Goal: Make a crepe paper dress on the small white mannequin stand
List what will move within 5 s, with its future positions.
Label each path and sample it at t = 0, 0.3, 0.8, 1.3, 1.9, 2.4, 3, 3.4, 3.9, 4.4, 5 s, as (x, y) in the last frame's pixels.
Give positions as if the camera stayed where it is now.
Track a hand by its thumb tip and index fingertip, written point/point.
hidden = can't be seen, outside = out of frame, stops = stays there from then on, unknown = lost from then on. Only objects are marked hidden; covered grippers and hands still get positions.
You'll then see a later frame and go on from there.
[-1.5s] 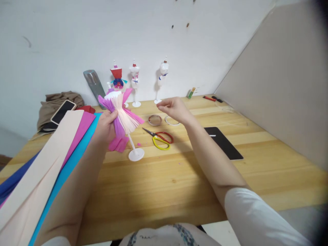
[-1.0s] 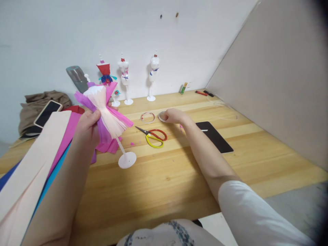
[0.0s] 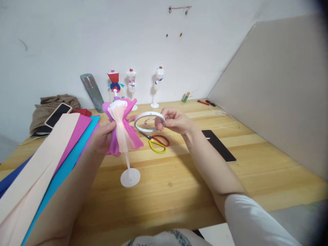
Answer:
small white mannequin with pink and purple crepe paper dress: (120, 126) (120, 127) (122, 129) (124, 129) (123, 130) (125, 131) (120, 127) (123, 126) (122, 126) (120, 123) (120, 123)
thin white tape roll: (150, 122) (144, 119) (147, 121) (146, 122) (144, 124) (144, 127) (149, 119) (153, 115) (153, 114) (156, 115) (170, 113)
left hand: (118, 121)/(127, 117) (116, 121)/(123, 121) (119, 124)/(127, 122) (120, 125)/(128, 121) (121, 125)/(130, 123) (124, 128)/(133, 120) (121, 123)/(128, 119) (122, 127)/(126, 116) (125, 130)/(128, 117) (112, 126)/(114, 111) (160, 135)/(162, 123)
right hand: (165, 123)/(161, 123) (155, 119)/(152, 117) (158, 113)/(152, 109) (154, 115)/(155, 113) (155, 116)/(161, 120) (152, 122)/(149, 125) (154, 117)/(158, 123) (156, 112)/(163, 120) (157, 111)/(163, 120) (166, 111)/(168, 119) (165, 124)/(173, 135)

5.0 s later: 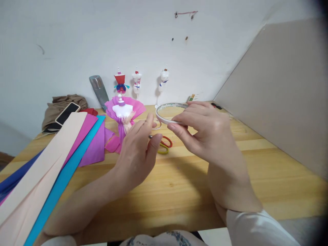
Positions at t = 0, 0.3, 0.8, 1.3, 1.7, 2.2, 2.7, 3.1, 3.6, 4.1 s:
thin white tape roll: (172, 113) (176, 112) (178, 113) (176, 132) (177, 144) (162, 143) (154, 128) (154, 130) (155, 144) (154, 148)
left hand: (162, 133)/(165, 122) (167, 126)/(173, 123) (165, 128)/(166, 123) (166, 137)/(165, 144) (158, 141)/(154, 149) (137, 147)/(131, 154) (123, 140)/(122, 147) (118, 136)/(118, 145) (117, 137)/(116, 143) (115, 149)/(115, 155)
right hand: (167, 123)/(175, 134) (168, 122)/(175, 135) (172, 122)/(178, 133) (174, 137)/(180, 146) (185, 145)/(175, 151) (167, 133)/(171, 146) (159, 128)/(170, 136) (153, 128)/(154, 134) (143, 139)/(160, 147) (145, 146)/(161, 154)

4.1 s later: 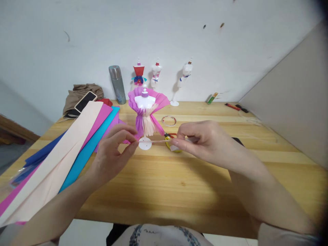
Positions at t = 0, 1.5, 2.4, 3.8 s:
thin white tape roll: (177, 144) hidden (168, 123) (168, 122)
left hand: (134, 140)/(134, 145) (134, 122)/(132, 127) (135, 119)/(133, 122) (143, 114)/(141, 111)
right hand: (168, 141)/(182, 151) (163, 117)/(160, 122) (161, 117)/(154, 123) (160, 115)/(152, 121)

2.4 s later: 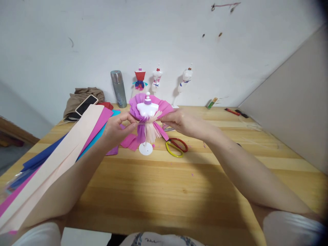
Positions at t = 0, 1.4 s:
left hand: (137, 123)/(134, 127) (144, 119)/(143, 116)

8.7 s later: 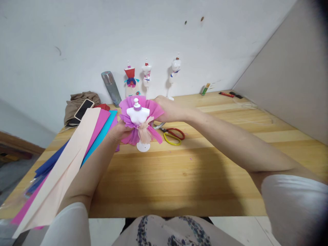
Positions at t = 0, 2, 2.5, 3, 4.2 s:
right hand: (146, 119)/(153, 117) (147, 124)/(154, 121) (146, 125)/(155, 123) (143, 122)/(150, 121) (144, 121)/(146, 117)

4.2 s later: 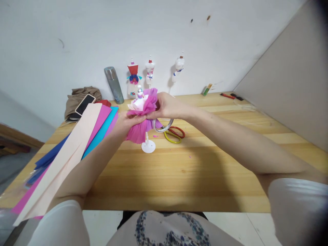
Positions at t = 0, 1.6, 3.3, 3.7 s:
small white mannequin with pink and purple crepe paper dress: (142, 116) (138, 116) (122, 87) (122, 89)
thin white tape roll: (163, 122) (163, 127) (128, 117) (128, 118)
left hand: (148, 116)/(148, 112) (143, 112)/(143, 112) (113, 81)/(136, 81) (114, 86)/(130, 83)
right hand: (146, 117)/(149, 113) (144, 119)/(150, 112) (171, 134)/(169, 134) (172, 141)/(164, 133)

